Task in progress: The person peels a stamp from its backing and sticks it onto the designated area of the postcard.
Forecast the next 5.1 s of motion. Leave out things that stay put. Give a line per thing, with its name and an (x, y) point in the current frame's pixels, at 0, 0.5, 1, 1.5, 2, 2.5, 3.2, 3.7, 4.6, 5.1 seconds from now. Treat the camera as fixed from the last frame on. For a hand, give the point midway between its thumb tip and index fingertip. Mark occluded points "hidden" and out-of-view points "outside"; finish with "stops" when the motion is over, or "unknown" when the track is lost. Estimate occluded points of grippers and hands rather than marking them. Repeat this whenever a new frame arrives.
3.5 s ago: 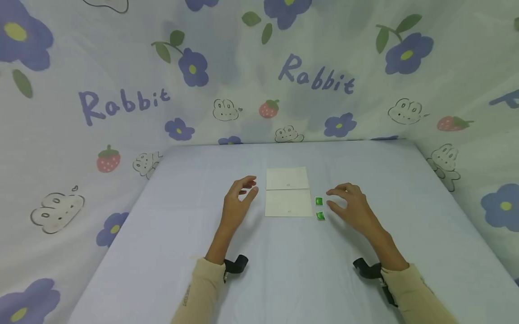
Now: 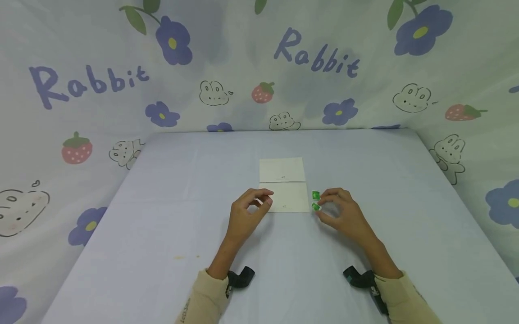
green stamp: (316, 207) (309, 211) (301, 219) (299, 220) (291, 209) (295, 210) (296, 210) (297, 210) (292, 205) (291, 203)
left hand: (263, 198) (280, 209) (288, 221) (286, 224) (279, 210) (284, 214) (287, 216) (287, 216) (279, 210) (278, 208)
right hand: (311, 213) (302, 216) (296, 224) (294, 223) (298, 216) (294, 217) (291, 219) (293, 217) (309, 205) (313, 206)

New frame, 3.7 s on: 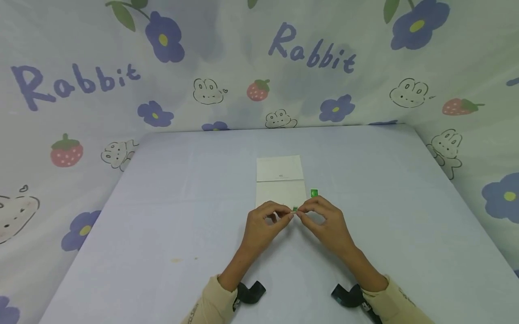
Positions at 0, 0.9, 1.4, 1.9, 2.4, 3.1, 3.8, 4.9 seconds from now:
left hand: (284, 216) (277, 210) (275, 208) (276, 208) (281, 215) (283, 216) (257, 189) (251, 169)
right hand: (291, 217) (307, 204) (311, 205) (316, 204) (299, 208) (294, 214) (297, 209) (299, 205)

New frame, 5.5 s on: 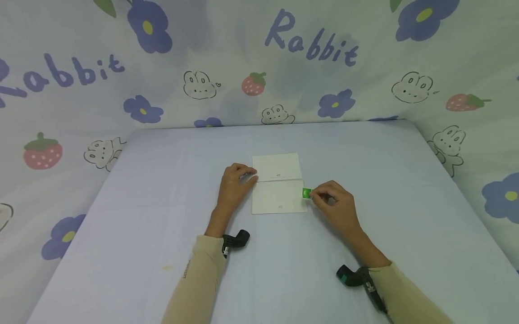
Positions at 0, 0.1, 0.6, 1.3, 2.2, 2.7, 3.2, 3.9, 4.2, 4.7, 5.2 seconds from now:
green stamp: (307, 193) (309, 186) (308, 176) (301, 163) (294, 158) stops
right hand: (304, 197) (306, 189) (304, 177) (298, 165) (291, 159) (290, 158) (290, 159) (290, 153) (288, 155) (285, 161) (285, 162)

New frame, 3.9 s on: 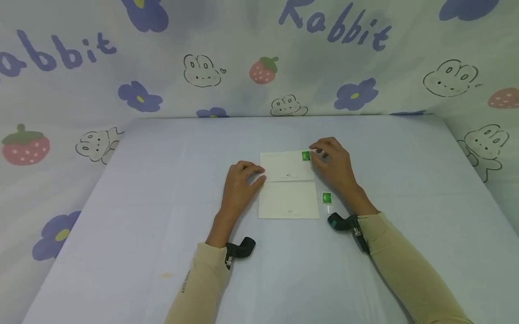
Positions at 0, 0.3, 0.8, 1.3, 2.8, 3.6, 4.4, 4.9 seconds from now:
right hand: (303, 152) (300, 154) (296, 160) (296, 161) (298, 158) (296, 162) (304, 146) (301, 151)

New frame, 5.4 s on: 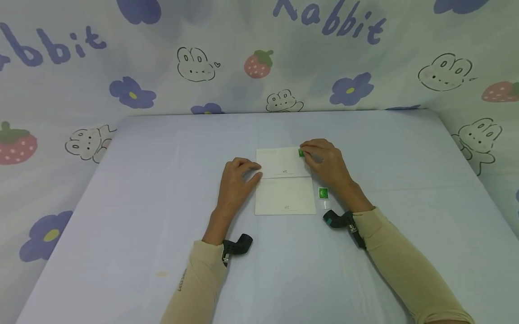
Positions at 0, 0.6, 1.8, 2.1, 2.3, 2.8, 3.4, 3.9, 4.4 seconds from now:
right hand: (294, 152) (293, 154) (300, 159) (303, 166) (305, 169) (309, 175) (314, 183) (319, 188) (320, 190)

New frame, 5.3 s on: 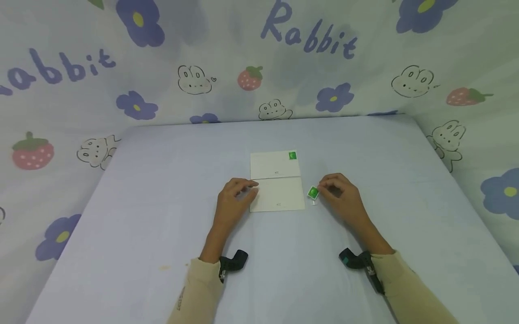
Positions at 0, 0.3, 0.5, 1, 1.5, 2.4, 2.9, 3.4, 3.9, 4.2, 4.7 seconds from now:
green stamp: (313, 193) (313, 196) (313, 198) (312, 206) (310, 213) (299, 218) (295, 218) (296, 219) (298, 218) stops
clear stamp backing: hidden hidden hidden hidden hidden hidden hidden hidden (305, 216) (316, 202) (319, 196)
left hand: (248, 188) (248, 190) (250, 193) (258, 203) (273, 212) (290, 220) (287, 218) stops
right hand: (310, 189) (311, 193) (311, 194) (310, 204) (309, 212) (297, 221) (292, 224) (293, 220) (300, 214) (312, 203) (320, 194)

